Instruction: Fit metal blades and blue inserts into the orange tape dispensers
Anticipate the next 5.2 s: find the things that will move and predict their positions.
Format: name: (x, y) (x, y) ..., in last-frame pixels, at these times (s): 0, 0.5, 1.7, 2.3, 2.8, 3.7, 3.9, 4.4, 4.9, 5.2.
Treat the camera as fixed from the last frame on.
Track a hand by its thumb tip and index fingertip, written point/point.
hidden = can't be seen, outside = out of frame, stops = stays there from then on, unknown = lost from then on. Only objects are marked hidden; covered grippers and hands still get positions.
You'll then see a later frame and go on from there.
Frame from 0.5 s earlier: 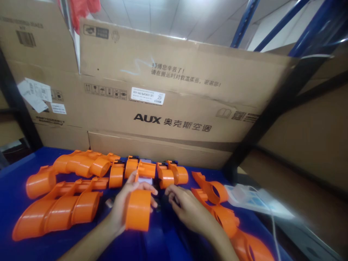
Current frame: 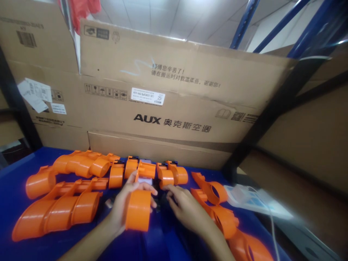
orange tape dispenser: (140, 201) (141, 201) (143, 216) (143, 216) (145, 215) (145, 217) (145, 217) (143, 211) (143, 213) (145, 215)
metal blade: hidden hidden (167, 177) (166, 178) (166, 179) (165, 180) (163, 180) (158, 173) (158, 173) (153, 175)
left hand: (141, 181)/(142, 180) (142, 182)/(142, 179) (147, 181)/(145, 178) (147, 182)/(145, 177) (146, 181)/(145, 178) (149, 183)/(147, 179) (150, 184)/(149, 180) (146, 178)/(146, 176) (148, 180)/(147, 175) (150, 183)/(150, 176)
right hand: (169, 195)/(162, 192) (172, 194)/(165, 190) (173, 181)/(173, 176) (172, 180)/(172, 178) (171, 182)/(172, 179) (171, 183)/(170, 180) (170, 184)/(169, 182) (173, 182)/(169, 175) (170, 184)/(165, 176) (165, 189)/(160, 178)

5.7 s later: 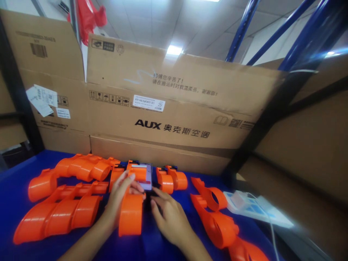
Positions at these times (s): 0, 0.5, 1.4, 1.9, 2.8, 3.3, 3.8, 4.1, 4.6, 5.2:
orange tape dispenser: (132, 205) (133, 207) (133, 208) (135, 205) (144, 217) (150, 223) (150, 225) (144, 224) stops
metal blade: (139, 166) (141, 168) (142, 169) (140, 167) (150, 176) (156, 183) (150, 183) (147, 181) stops
black roller: hidden hidden (148, 194) (154, 189) (161, 187) (157, 188) (150, 189) (147, 186) stops
left hand: (136, 174)/(134, 180) (138, 175)/(135, 179) (138, 177)/(135, 180) (136, 175)/(135, 173) (147, 183)/(146, 178) (156, 194)/(156, 186) (155, 196)/(153, 186) (151, 191)/(149, 182) stops
right hand: (154, 200)/(148, 200) (151, 199)/(148, 200) (148, 200)/(146, 199) (158, 197)/(150, 190) (165, 195)/(161, 187) (164, 195)/(162, 185) (161, 197)/(157, 187) (172, 188)/(168, 187) (176, 203)/(180, 207) (173, 200)/(173, 198)

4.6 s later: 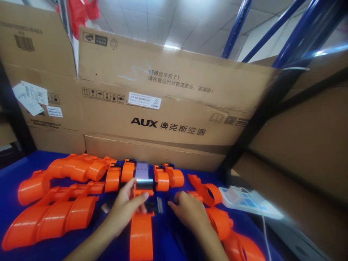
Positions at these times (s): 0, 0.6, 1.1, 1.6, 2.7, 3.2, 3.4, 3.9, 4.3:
orange tape dispenser: (141, 225) (141, 225) (141, 225) (141, 224) (142, 224) (141, 224) (141, 226) (140, 231) (139, 234)
black roller: (144, 186) (143, 185) (144, 186) (144, 186) (145, 188) (145, 187) (147, 189) (151, 193) (148, 194)
blue plastic insert: hidden hidden hidden (160, 191) (154, 195) (153, 194) (156, 195) (158, 204) (155, 205)
left hand: (149, 191)/(145, 183) (149, 191)/(145, 183) (150, 191)/(145, 183) (150, 191)/(146, 184) (150, 191)/(148, 186) (149, 191)/(146, 183) (152, 195)/(150, 180) (156, 206)/(155, 183) (153, 198)/(155, 187)
right hand: (173, 200)/(177, 204) (170, 197)/(170, 195) (174, 196)/(174, 199) (162, 189)/(165, 189) (156, 196)/(158, 199) (156, 198)/(155, 198) (164, 194)/(162, 190) (162, 195)/(159, 188) (158, 192)/(159, 193)

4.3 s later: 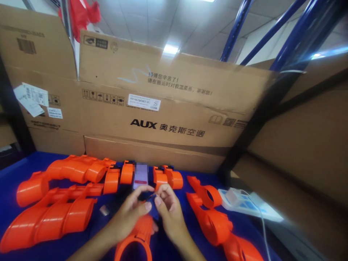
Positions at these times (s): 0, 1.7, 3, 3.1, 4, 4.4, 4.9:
orange tape dispenser: (137, 236) (138, 208) (149, 197) (147, 197) (147, 186) (156, 202) (147, 191)
black roller: (146, 196) hidden hidden hidden hidden (138, 190) (127, 171)
blue plastic insert: (153, 207) (154, 183) (158, 189) (159, 192) (149, 190) (163, 187) (140, 181)
left hand: (151, 200)/(154, 188) (129, 178)/(138, 171) (139, 192)/(136, 169) (140, 196)/(135, 170) (139, 188)/(132, 175) (132, 192)/(137, 175) (132, 178)/(133, 178)
right hand: (157, 193)/(158, 194) (160, 193)/(158, 180) (160, 198)/(162, 177) (158, 203)/(162, 179) (157, 206)/(157, 189) (169, 196)/(164, 183) (160, 211)/(159, 183)

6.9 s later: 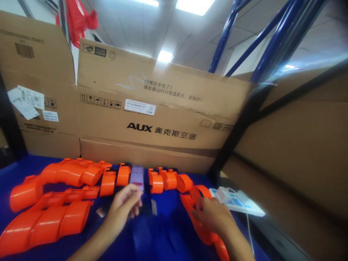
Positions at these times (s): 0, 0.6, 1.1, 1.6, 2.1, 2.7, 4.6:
orange tape dispenser: (200, 220) (192, 216) (129, 203) (127, 203) (129, 204) (132, 207) (133, 216)
metal blade: (154, 207) (154, 207) (154, 206) (154, 205) (154, 204) (157, 182) (154, 181)
left hand: (141, 190)/(142, 193) (143, 193)/(145, 192) (133, 183)/(138, 181) (126, 178)/(138, 193) (127, 180)/(137, 191) (131, 181)/(138, 200) (137, 185)/(142, 186)
right hand: (195, 207)/(199, 209) (192, 203)/(193, 207) (140, 180)/(136, 186) (157, 207)/(155, 204) (155, 215)/(155, 202) (159, 182)/(157, 187) (154, 183)/(156, 194)

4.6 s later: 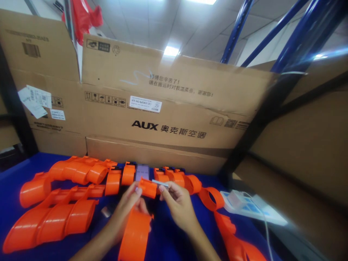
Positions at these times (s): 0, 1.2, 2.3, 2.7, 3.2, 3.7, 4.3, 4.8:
orange tape dispenser: (138, 223) (139, 224) (141, 218) (147, 227) (148, 228) (140, 230) stops
metal blade: (160, 183) (149, 179) (143, 175) (149, 182) (151, 184) (144, 184) stops
black roller: hidden hidden (161, 187) (160, 187) (153, 189) (144, 189) stops
left hand: (142, 187)/(147, 187) (143, 187)/(144, 183) (140, 184)/(142, 189) (149, 194)/(149, 188) (152, 198)/(151, 187) (149, 195)/(147, 187) stops
right hand: (160, 185)/(162, 196) (160, 189)/(155, 182) (164, 193)/(164, 189) (164, 191)/(164, 184) (160, 194)/(156, 188) (162, 196)/(156, 198) (167, 212)/(160, 206) (169, 213)/(164, 207)

